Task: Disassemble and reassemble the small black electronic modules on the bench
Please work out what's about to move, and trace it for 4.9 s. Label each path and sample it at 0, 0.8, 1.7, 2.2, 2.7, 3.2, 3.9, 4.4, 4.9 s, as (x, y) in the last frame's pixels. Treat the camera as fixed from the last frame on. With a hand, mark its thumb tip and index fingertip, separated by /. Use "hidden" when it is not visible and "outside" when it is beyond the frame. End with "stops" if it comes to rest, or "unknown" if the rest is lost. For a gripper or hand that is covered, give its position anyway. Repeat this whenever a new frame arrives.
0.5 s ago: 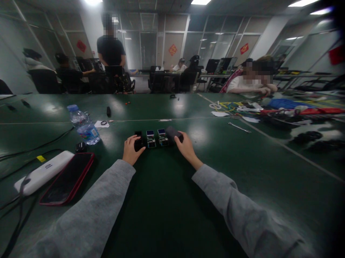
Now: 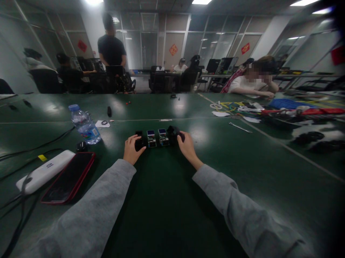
black plastic module casing: (175, 135) (177, 135) (198, 134) (335, 210) stops
right hand: (179, 136)/(179, 132) (176, 138)/(181, 132) (200, 137)/(206, 131) unknown

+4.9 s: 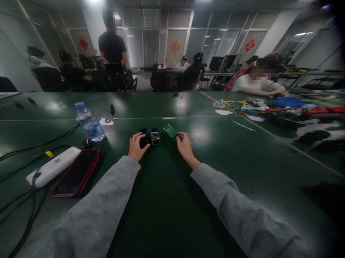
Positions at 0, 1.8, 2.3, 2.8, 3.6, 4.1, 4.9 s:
green circuit board with small screen: (155, 136) (155, 136) (155, 136) (155, 136) (155, 136) (155, 136) (177, 149)
green circuit board with small screen: (171, 132) hidden hidden (269, 168) (175, 132) stops
black plastic module casing: (329, 199) (329, 199) (286, 182) (266, 175) (175, 134) stops

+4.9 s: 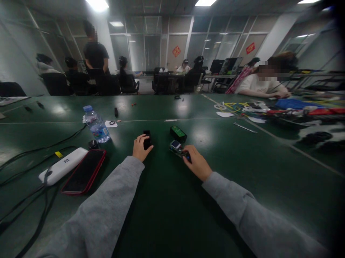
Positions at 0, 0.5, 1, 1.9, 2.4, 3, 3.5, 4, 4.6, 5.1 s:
black plastic module casing: (147, 139) (147, 139) (147, 139) (215, 190) (220, 183) (225, 176) (157, 140) stops
green circuit board with small screen: (179, 150) (226, 164) (342, 199) (342, 199) hidden hidden hidden hidden hidden hidden
left hand: (151, 146)/(149, 138) (151, 146)/(149, 138) (151, 146)/(149, 138) (147, 141)/(150, 141) (148, 141)/(150, 141) (151, 143)/(153, 142) (156, 149)/(159, 142) (162, 146)/(158, 134) (163, 148)/(158, 135) (163, 150)/(156, 133)

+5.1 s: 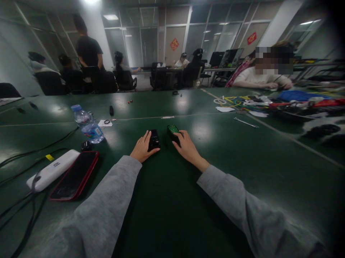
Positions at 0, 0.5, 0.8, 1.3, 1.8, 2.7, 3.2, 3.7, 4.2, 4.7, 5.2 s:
black plastic module casing: (174, 134) (173, 134) (174, 134) (174, 135) (174, 135) (175, 135) (173, 135) (174, 134) (174, 134) (171, 136) (176, 127)
right hand: (175, 142)/(174, 134) (174, 143)/(174, 133) (174, 141)/(177, 129) (174, 140)/(180, 130) (174, 141)/(180, 132) (176, 141)/(181, 132) (174, 142)/(179, 132) (177, 143)/(177, 130) (176, 141)/(179, 130) (171, 144)/(170, 134) (177, 138)/(178, 126)

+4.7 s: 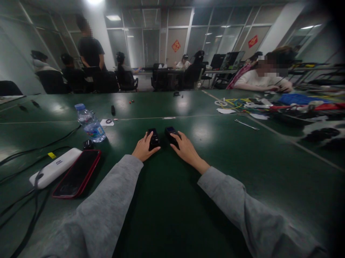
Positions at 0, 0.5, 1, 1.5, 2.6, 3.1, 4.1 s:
black plastic module casing: (154, 138) (155, 138) (153, 138) (134, 138) (139, 137) stops
black plastic module casing: (172, 137) (178, 127) (183, 133) (183, 133) (186, 132) (186, 132) (181, 132)
left hand: (159, 147)/(152, 132) (162, 147)/(152, 131) (161, 145)/(154, 133) (140, 142)/(133, 131) (142, 141)/(144, 136) (150, 146)/(155, 141) (139, 139)/(141, 135)
right hand: (173, 145)/(171, 134) (179, 138)/(180, 127) (184, 139)/(185, 131) (184, 139)/(185, 131) (174, 143)/(171, 135) (173, 142)/(170, 136) (182, 138)/(181, 130)

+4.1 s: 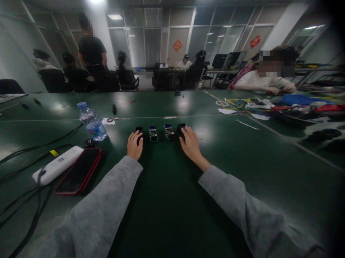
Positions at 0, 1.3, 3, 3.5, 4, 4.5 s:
black plastic module casing: (182, 131) (186, 129) (341, 199) stops
left hand: (140, 138)/(142, 134) (131, 144)/(133, 137) stops
right hand: (183, 138)/(182, 129) (192, 132)/(192, 130) unknown

